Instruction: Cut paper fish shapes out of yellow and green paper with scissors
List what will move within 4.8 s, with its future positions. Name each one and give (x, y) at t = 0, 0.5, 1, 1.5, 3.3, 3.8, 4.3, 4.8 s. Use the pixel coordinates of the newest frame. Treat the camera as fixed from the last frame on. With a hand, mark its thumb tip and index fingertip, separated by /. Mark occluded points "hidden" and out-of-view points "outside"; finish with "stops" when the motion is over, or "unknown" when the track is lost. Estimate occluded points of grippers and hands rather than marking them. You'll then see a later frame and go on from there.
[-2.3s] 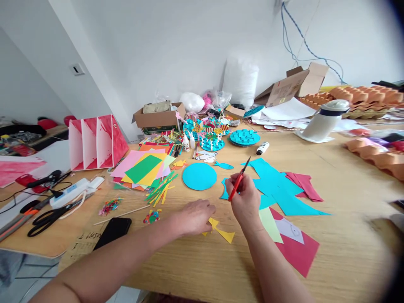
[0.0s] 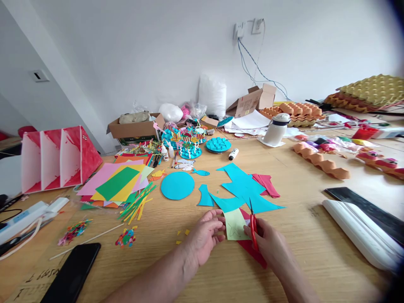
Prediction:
red-handled scissors: (253, 226) (254, 227) (283, 240) (254, 226) hidden (186, 248) stops
light green paper with fish drawing: (236, 225) (237, 223) (254, 237) (227, 230) (152, 196) (153, 198) (156, 198) (161, 199)
left hand: (224, 225)/(224, 213) (236, 239)/(240, 226) (243, 256)/(252, 242) (205, 229)/(207, 230) (168, 208)/(169, 210) (168, 210)/(172, 212) (170, 212)/(174, 213) (172, 213)/(176, 214)
right hand: (246, 226)/(247, 230) (245, 225)/(248, 231) (269, 233)/(275, 244) (234, 229)/(236, 229) unknown

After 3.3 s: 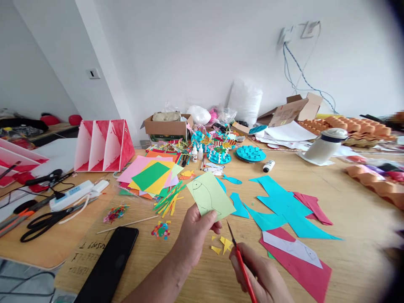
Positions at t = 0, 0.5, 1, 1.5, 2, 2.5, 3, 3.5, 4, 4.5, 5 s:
red-handled scissors: hidden (235, 258) (235, 258) (238, 260) (241, 265) (245, 269) (246, 271) (248, 274) stops
light green paper with fish drawing: (211, 197) (211, 199) (212, 200) (216, 201) (220, 205) (224, 209) (226, 211) (228, 214) (228, 216) (229, 217) (232, 219)
left hand: (219, 211)/(218, 214) (219, 214)/(221, 217) (219, 216)/(222, 217) (221, 217)/(223, 219) (222, 221)/(226, 224) (226, 224)/(229, 227) (228, 226)/(231, 231) (231, 229)/(233, 235) (231, 231)/(231, 238) (230, 228)/(230, 234) (230, 232)/(229, 236)

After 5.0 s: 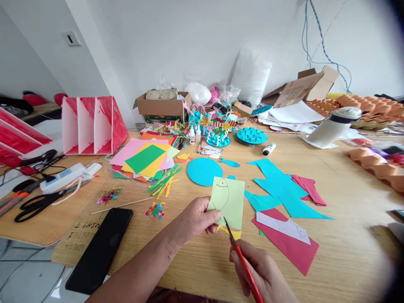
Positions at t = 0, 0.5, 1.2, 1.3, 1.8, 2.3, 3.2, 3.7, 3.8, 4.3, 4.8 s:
light green paper with fish drawing: (227, 202) (227, 202) (229, 205) (229, 205) (229, 206) (229, 206) (230, 209) (229, 211) (229, 211) (228, 213) (227, 209)
left hand: (223, 214)/(222, 218) (224, 213)/(223, 216) (227, 216)/(225, 219) (227, 216)/(225, 218) (225, 214)/(225, 215) (226, 214)/(226, 216) (229, 217)/(229, 220) (227, 216)/(229, 216) (227, 216)/(229, 216) (228, 216)/(230, 213) (230, 217)/(232, 212)
right hand: (229, 249)/(236, 272) (231, 249)/(240, 272) (230, 247)/(238, 271) (231, 247)/(238, 271) (229, 249)/(237, 273) (229, 249)/(239, 273) (232, 249)/(239, 273) (228, 253)/(235, 273) (229, 252)/(237, 274) (229, 258)/(242, 278) (232, 251)/(234, 274)

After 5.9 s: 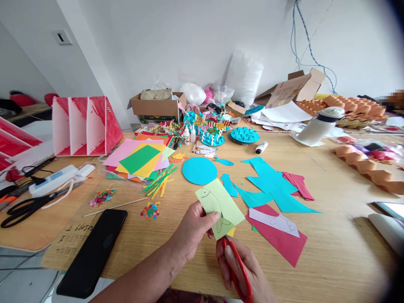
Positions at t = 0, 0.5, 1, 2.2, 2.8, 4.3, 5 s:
light green paper with fish drawing: (220, 208) (221, 208) (221, 209) (221, 213) (220, 214) stops
right hand: (222, 241)/(223, 262) (223, 242)/(226, 266) (224, 242)/(224, 264) (222, 242)/(219, 260) (222, 242)/(222, 263) (218, 244)/(212, 248) (220, 245)/(213, 252)

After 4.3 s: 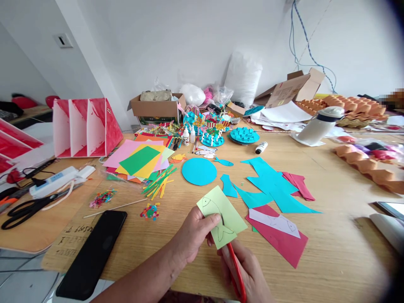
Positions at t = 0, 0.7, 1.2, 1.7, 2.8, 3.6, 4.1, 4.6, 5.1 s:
red-handled scissors: (232, 255) (232, 256) (232, 259) (233, 260) (233, 260) (236, 262) (247, 259) (238, 258) (235, 258)
light green paper with fish drawing: (222, 215) (221, 217) (221, 220) (221, 221) (221, 220) (219, 221) stops
right hand: (218, 245)/(211, 249) (219, 246)/(213, 253) (219, 249)/(218, 269) (220, 250)/(223, 271) (220, 248)/(211, 252) (220, 252)/(227, 277) (237, 255)/(246, 282) (224, 251)/(237, 278) (221, 248)/(228, 275)

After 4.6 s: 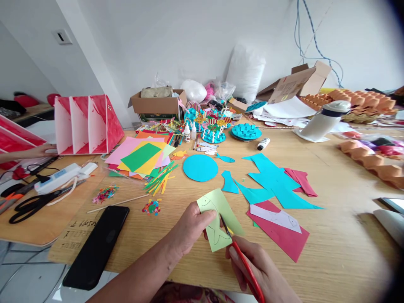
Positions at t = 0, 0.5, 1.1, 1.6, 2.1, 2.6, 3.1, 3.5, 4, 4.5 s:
left hand: (219, 213)/(222, 216) (218, 212)/(219, 216) (219, 214)/(221, 217) (221, 215)/(224, 217) (222, 216)/(225, 218) (224, 217)/(230, 217) stops
right hand: (224, 244)/(237, 270) (222, 242)/(229, 268) (222, 241)/(227, 267) (222, 240)/(231, 270) (222, 236)/(226, 265) (222, 239)/(229, 267) (223, 239)/(230, 270) stops

